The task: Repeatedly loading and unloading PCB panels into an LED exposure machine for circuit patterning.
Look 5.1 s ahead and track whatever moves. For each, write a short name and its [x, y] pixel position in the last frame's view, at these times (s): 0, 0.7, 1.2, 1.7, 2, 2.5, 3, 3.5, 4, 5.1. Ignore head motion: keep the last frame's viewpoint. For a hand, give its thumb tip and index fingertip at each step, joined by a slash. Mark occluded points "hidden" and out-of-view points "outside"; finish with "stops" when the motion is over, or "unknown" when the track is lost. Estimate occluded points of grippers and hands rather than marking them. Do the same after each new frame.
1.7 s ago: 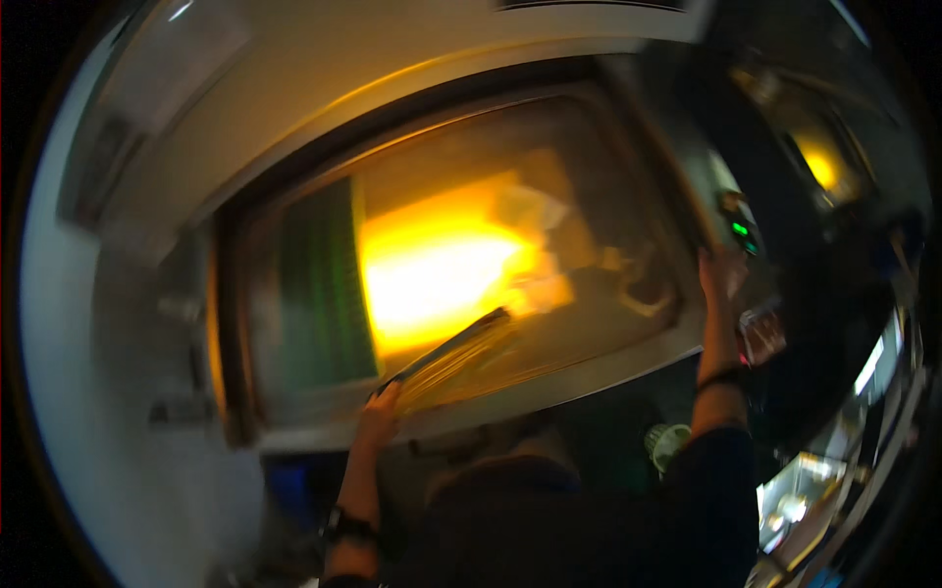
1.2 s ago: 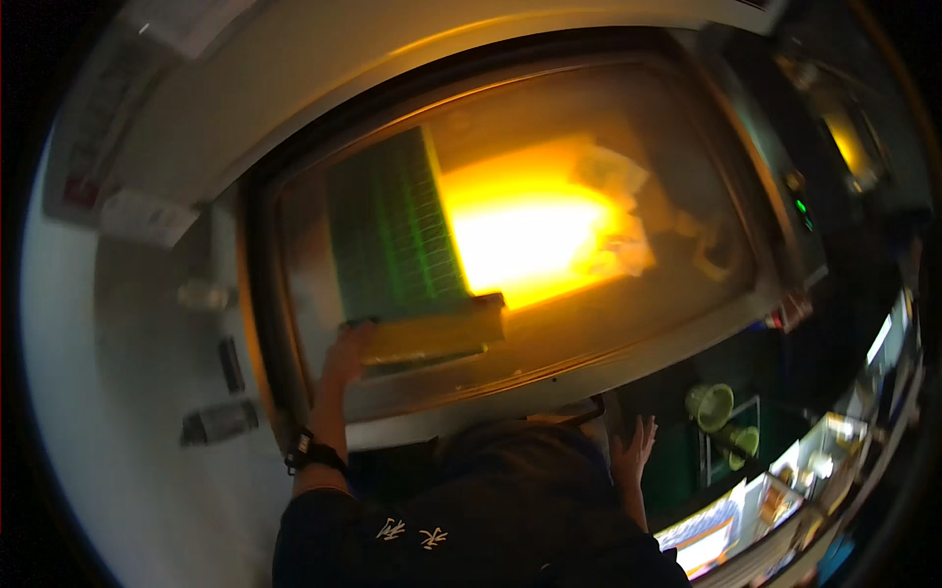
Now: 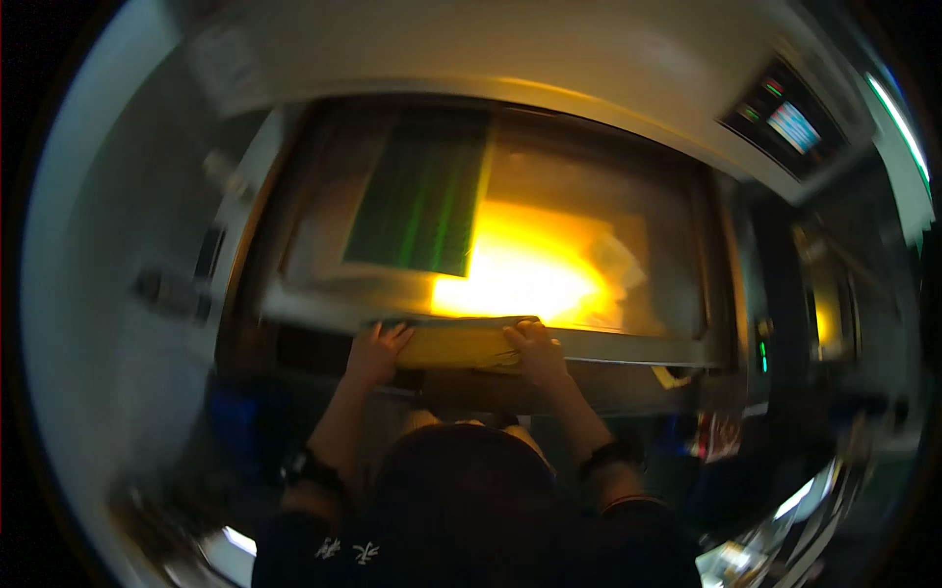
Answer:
yellow squeegee: [456, 344] [512, 380] [534, 384] stops
green PCB panel: hidden [422, 132] [419, 162] [390, 234] [350, 294] [365, 315] [403, 251] [387, 354] outside outside
exposure frame with clear lid and black handle: hidden [509, 155] [491, 206] [451, 254] [410, 270] [291, 245] [423, 176] hidden hidden hidden
left hand: [390, 359]/[411, 330] [436, 524]/[442, 512] [356, 504]/[362, 501] [304, 492]/[308, 492] [310, 409]/[315, 401] [370, 327]/[316, 305] [327, 313]/[317, 310] [316, 394]/[330, 380] [368, 500]/[371, 505] [404, 517]/[416, 512]
right hand: [521, 355]/[511, 330] [567, 396]/[562, 374] [494, 338]/[493, 313] [503, 426]/[531, 419] [536, 458]/[565, 454] [566, 430]/[604, 390] [620, 329]/[653, 260] [505, 479]/[501, 462] outside [352, 572]/[349, 559]

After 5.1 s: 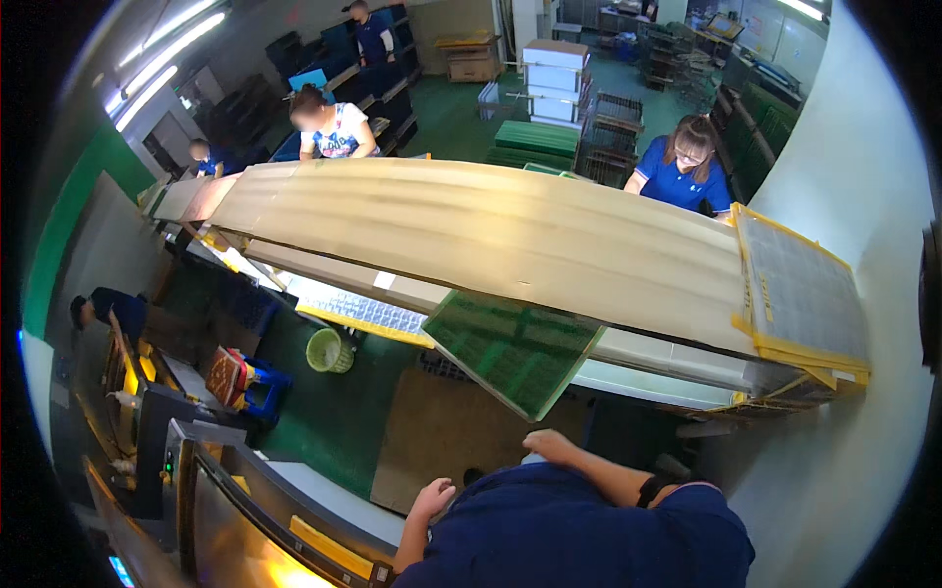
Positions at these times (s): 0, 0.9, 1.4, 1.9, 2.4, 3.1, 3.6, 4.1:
shorter green PCB panel: hidden hidden [661, 188] [586, 227] [429, 397] outside outside hidden
exposure frame with clear lid and black handle: [125, 537] [125, 537] [125, 537] [125, 537] [125, 537] [125, 537] [125, 537] outside
left hand: [455, 489]/[449, 482] [416, 491]/[418, 491] [426, 513]/[425, 509] [428, 456]/[429, 450] [389, 454]/[397, 443] outside outside outside
right hand: [524, 442]/[528, 450] [468, 481]/[474, 492] [432, 455]/[440, 461] [544, 293]/[533, 258] [552, 399]/[524, 415] [422, 571]/[394, 582] unknown

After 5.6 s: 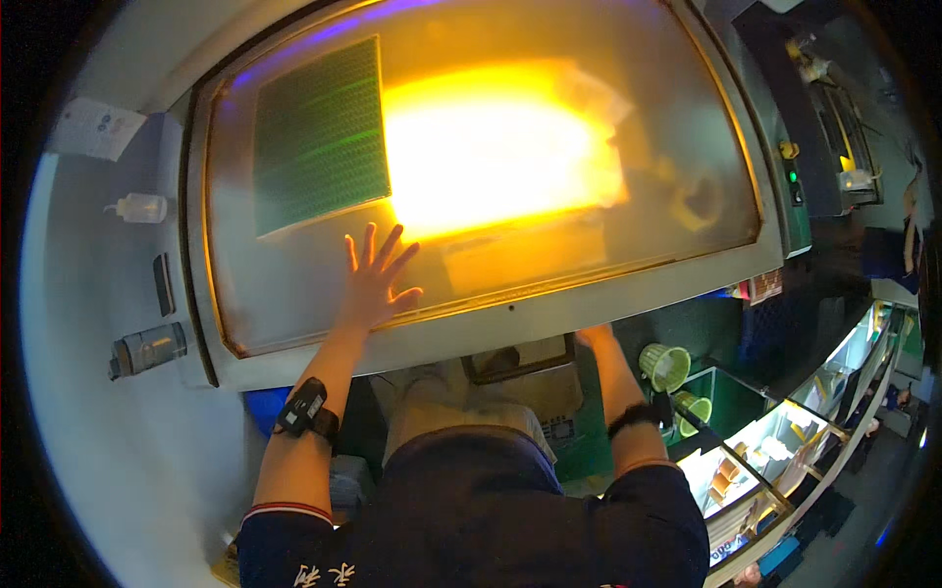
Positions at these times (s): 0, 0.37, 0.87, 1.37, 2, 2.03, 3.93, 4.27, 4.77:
yellow squeegee: [525, 256] [509, 261] [577, 354] [710, 391] [341, 308] [336, 293] [351, 156] [402, 335] [543, 374]
right hand: [568, 299]/[572, 293] [564, 290]/[573, 283] [578, 385]/[578, 374] [664, 440]/[672, 424] [421, 290]/[387, 264] [416, 281]/[381, 253] [431, 144]/[404, 133] [475, 320]/[445, 298] [611, 364]/[603, 343]

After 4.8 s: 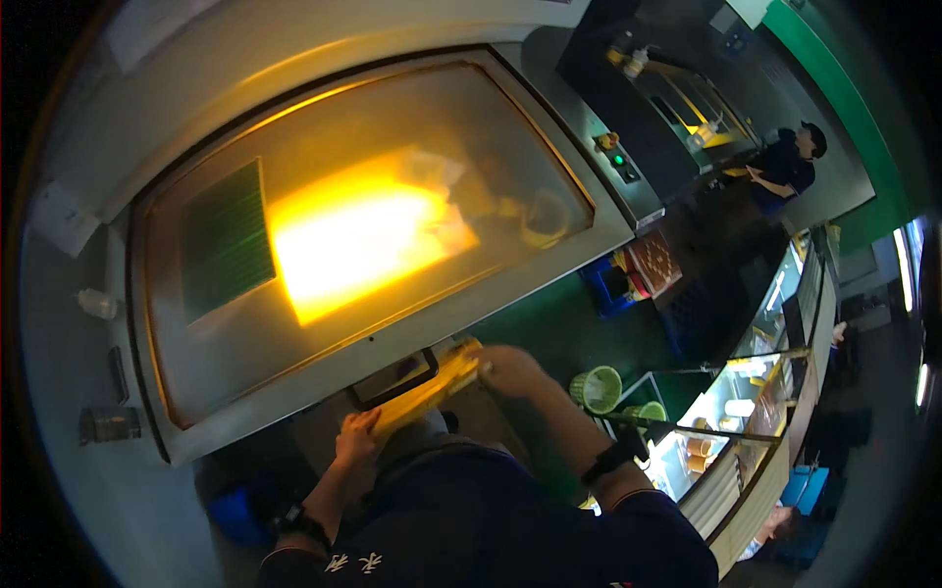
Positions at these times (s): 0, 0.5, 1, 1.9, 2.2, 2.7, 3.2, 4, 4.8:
yellow squeegee: [424, 394] [374, 333] stops
green PCB panel: hidden hidden hidden hidden hidden hidden hidden [235, 202] [166, 287]
exposure frame with clear lid and black handle: hidden hidden hidden hidden hidden hidden hidden [304, 191] [309, 230]
left hand: [369, 433]/[377, 409] [356, 424]/[345, 407] [376, 412]/[366, 401] [383, 478]/[379, 463] [371, 464]/[362, 449] [339, 480]/[333, 468] [329, 432]/[320, 419] [252, 441]/[247, 428] [205, 436]/[197, 391]
right hand: [486, 372]/[473, 356] [616, 210]/[631, 193] [614, 187]/[634, 179] [503, 392]/[511, 396] [435, 402]/[443, 403] [323, 378]/[341, 376] [307, 349]/[319, 347] [329, 279]/[342, 249] [325, 338]/[350, 324]

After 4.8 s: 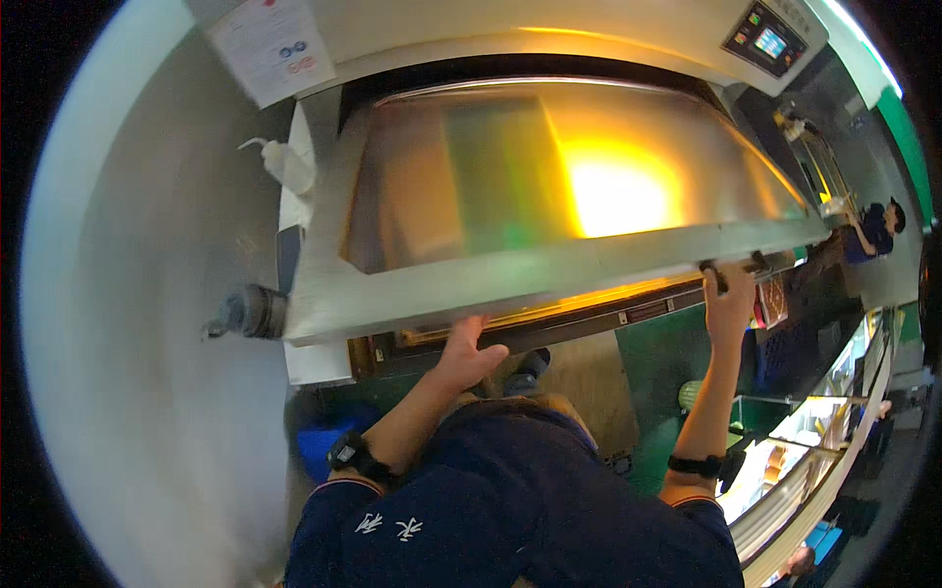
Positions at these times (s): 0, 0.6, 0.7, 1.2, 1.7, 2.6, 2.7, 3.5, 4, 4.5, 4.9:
green PCB panel: [508, 176] [521, 172] [530, 190] [555, 218] [672, 428] outside outside outside outside outside hidden
green PCB panel with dotted pattern: hidden hidden hidden hidden hidden hidden hidden outside outside outside [724, 551]
exposure frame with clear lid and black handle: [567, 184] [598, 139] [606, 129] [634, 94] stops
left hand: [508, 351]/[492, 300] [393, 267]/[393, 177] [367, 241]/[380, 155] [385, 207]/[411, 117] [511, 272]/[507, 242] [538, 465]/[552, 457] [538, 464]/[551, 457] [544, 371]/[551, 367] [554, 376]/[558, 370] [611, 437]/[612, 433] [712, 471]/[703, 477]
right hand: [701, 278]/[718, 273] [594, 237]/[604, 220] [598, 224]/[608, 210] [578, 269]/[579, 272] [594, 489]/[586, 484] [554, 567]/[541, 554] [554, 566]/[533, 558] [634, 520]/[608, 523] outside outside [607, 587]/[615, 576]

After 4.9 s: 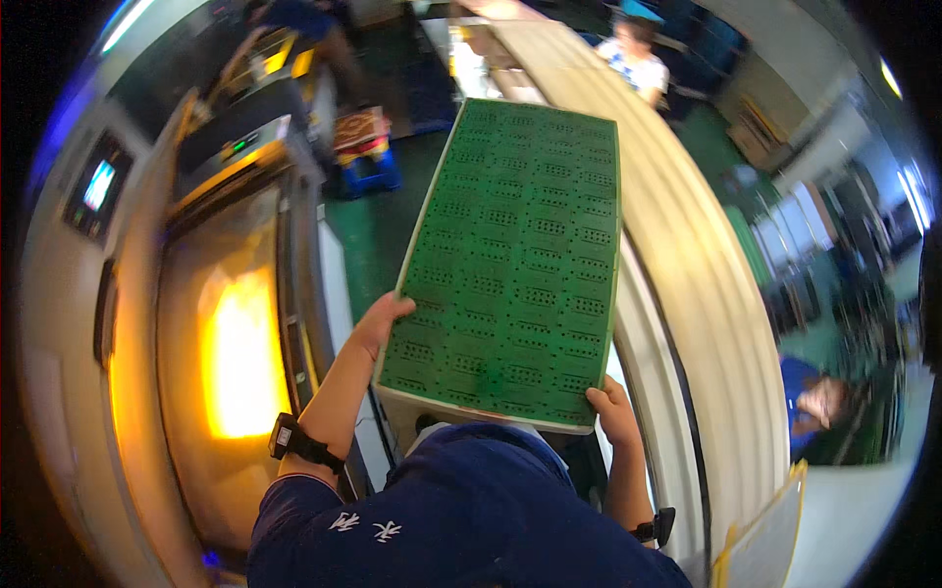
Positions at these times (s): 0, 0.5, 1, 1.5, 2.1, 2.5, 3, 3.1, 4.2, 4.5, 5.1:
yellow squeegee: [306, 364] [306, 364] [306, 364] [306, 364] [306, 364] [306, 364] [306, 364] [304, 359] [274, 348] [310, 451] [205, 462]
green PCB panel with dotted pattern: [511, 262] [263, 413] [239, 465] [265, 468] [234, 465] stops
exposure frame with clear lid and black handle: [135, 345] [135, 345] [135, 345] [171, 430] [259, 378] stops
left hand: [407, 296]/[427, 296] [298, 468]/[294, 460] [302, 477]/[285, 482] [317, 448]/[299, 448] [282, 420]/[268, 429] [292, 434]/[271, 440] [297, 412]/[276, 418] [299, 405]/[277, 409] [296, 479]/[279, 485] [344, 494]/[320, 489] [220, 502]/[206, 492]
right hand: [588, 391]/[578, 375] [403, 352]/[392, 336] [253, 380]/[239, 366] [172, 335]/[159, 333] [355, 363]/[354, 355] [328, 343]/[334, 350] [328, 329]/[323, 330] [328, 333]/[322, 333] [319, 285]/[305, 292] [304, 392]/[295, 409] [199, 416]/[192, 431]

